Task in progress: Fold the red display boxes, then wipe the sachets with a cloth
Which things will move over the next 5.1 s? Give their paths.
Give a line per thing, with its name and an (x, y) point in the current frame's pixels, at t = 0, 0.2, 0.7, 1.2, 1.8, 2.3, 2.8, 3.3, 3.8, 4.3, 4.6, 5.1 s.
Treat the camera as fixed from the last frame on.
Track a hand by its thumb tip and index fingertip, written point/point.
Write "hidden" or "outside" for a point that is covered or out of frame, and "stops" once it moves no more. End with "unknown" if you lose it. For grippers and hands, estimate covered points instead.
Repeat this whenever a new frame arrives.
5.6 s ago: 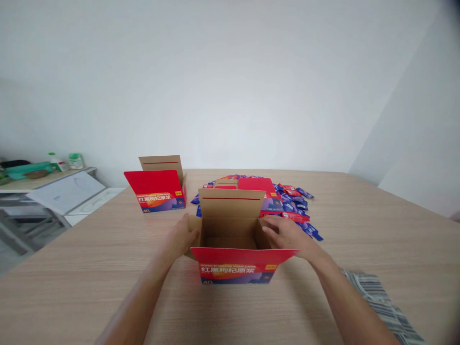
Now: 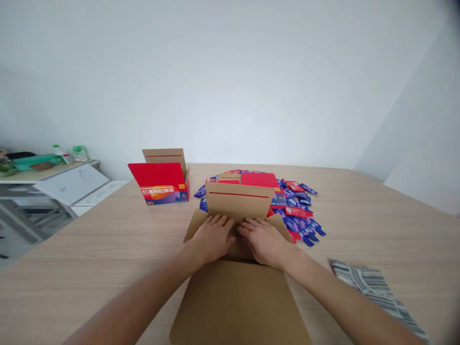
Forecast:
red cardboard display box: (237, 257) (237, 256) (237, 252) (237, 254) (200, 226) (159, 216) (150, 199) (156, 191) (164, 183) (170, 177) (174, 171) (178, 165)
red cardboard display box: (163, 180) (163, 180) (163, 180) (163, 180) (163, 180) (163, 180) (163, 180) (163, 180) (167, 152) (172, 150) (174, 146) (178, 142)
left hand: (234, 238)/(234, 224) (221, 236)/(223, 215) (199, 234)/(199, 211) (195, 278)/(191, 252) (159, 239)/(160, 227) (122, 224)/(124, 217) (133, 212)/(112, 208) (162, 215)/(152, 201) (167, 203)/(162, 191) (176, 196)/(171, 185) (178, 191)/(174, 180) (180, 184)/(178, 174)
right hand: (248, 241)/(239, 232) (255, 235)/(248, 220) (274, 231)/(271, 215) (278, 279)/(276, 247) (233, 240)/(232, 222) (184, 221)/(192, 204) (171, 210)/(178, 196) (176, 214)/(181, 199) (177, 212)/(177, 195) (182, 199)/(184, 186) (186, 193)/(186, 180) (189, 187)/(190, 176)

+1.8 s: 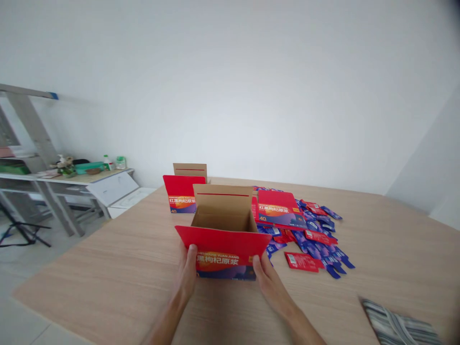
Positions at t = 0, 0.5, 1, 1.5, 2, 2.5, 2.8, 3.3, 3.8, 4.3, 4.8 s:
red cardboard display box: (224, 238) (187, 224) (178, 207) (184, 201) (189, 194) (194, 189) (197, 184) (200, 179) stops
red cardboard display box: (186, 189) (186, 189) (186, 189) (186, 189) (195, 167) (199, 165) (200, 162) (203, 158) stops
left hand: (190, 244)/(189, 234) (159, 228)/(159, 222) (165, 217)/(149, 212) (187, 224)/(180, 209) (191, 213)/(187, 201) (198, 207)/(194, 196) (199, 202)/(197, 192) (201, 196)/(200, 187) (202, 191)/(200, 184) (206, 194)/(205, 187) (225, 206)/(225, 203)
right hand: (256, 255)/(254, 238) (210, 231)/(216, 216) (196, 219)/(202, 207) (199, 224)/(204, 210) (199, 222)/(200, 206) (203, 210)/(206, 199) (206, 205)/(208, 193) (209, 200)/(210, 190) (208, 197)/(209, 188) (210, 197)/(211, 188) (232, 209)/(233, 198)

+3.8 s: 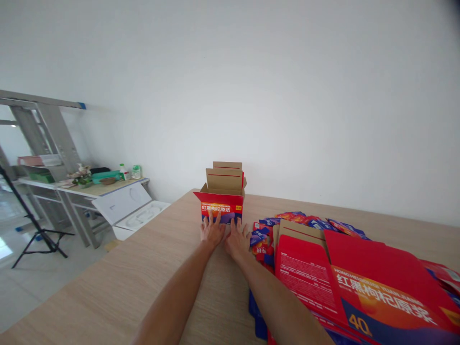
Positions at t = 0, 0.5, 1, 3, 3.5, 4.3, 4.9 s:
red cardboard display box: (354, 283) (354, 283) (354, 283) outside outside outside outside
left hand: (223, 224)/(219, 212) (230, 236)/(227, 221) (273, 286)/(268, 269) outside unknown
right hand: (231, 236)/(233, 219) (236, 245)/(237, 225) (294, 310)/(293, 274) unknown

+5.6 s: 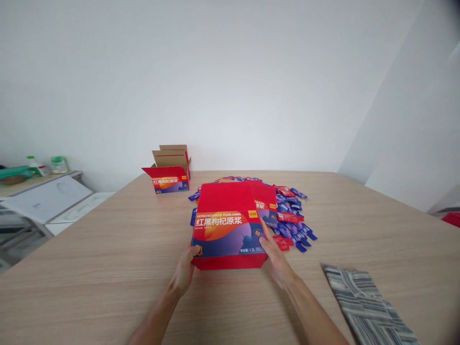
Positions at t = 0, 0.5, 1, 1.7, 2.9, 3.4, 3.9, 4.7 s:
red cardboard display box: (228, 227) (227, 228) (233, 239) (230, 237) (231, 241) (232, 249) (231, 256) (230, 261)
left hand: (199, 245)/(206, 240) (196, 257)/(204, 240) unknown
right hand: (264, 236)/(264, 220) (264, 245)/(264, 224) (267, 261)/(266, 233) (253, 265)/(251, 252) (266, 229)/(261, 217) (271, 247)/(271, 222) (265, 243)/(263, 223) (260, 271)/(251, 240)

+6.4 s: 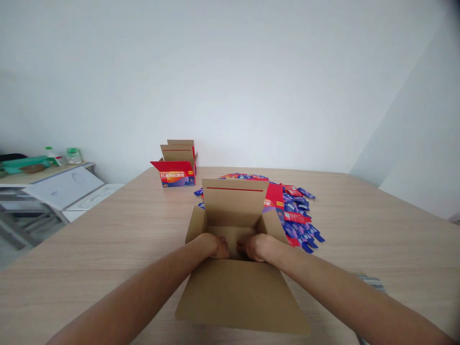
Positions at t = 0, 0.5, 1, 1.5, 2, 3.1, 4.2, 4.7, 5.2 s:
red cardboard display box: (236, 247) (234, 249) (235, 247) (237, 244) (235, 244) (201, 238) (161, 208) (161, 190) (165, 179)
left hand: (230, 255)/(231, 248) (231, 250)/(230, 244) (231, 238)/(232, 229) (212, 237)/(212, 212) (205, 233)/(200, 213) (160, 255)/(157, 228) (126, 215)/(131, 214) (148, 205)/(133, 201) (166, 198)/(156, 190)

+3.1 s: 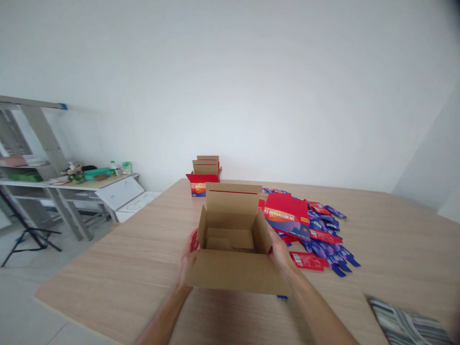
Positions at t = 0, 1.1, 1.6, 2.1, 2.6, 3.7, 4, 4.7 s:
red cardboard display box: (232, 241) (197, 213) (195, 199) (197, 190) (196, 186) stops
left hand: (202, 250)/(198, 228) (174, 216)/(175, 216) (186, 210)/(175, 206) (198, 206)/(190, 198) (201, 201)/(195, 194) (210, 202)/(206, 196) (220, 208)/(216, 200) (249, 211)/(244, 208)
right hand: (270, 226)/(260, 217) (216, 216)/(217, 208) (209, 203)/(213, 198) (209, 195)/(213, 193) unknown

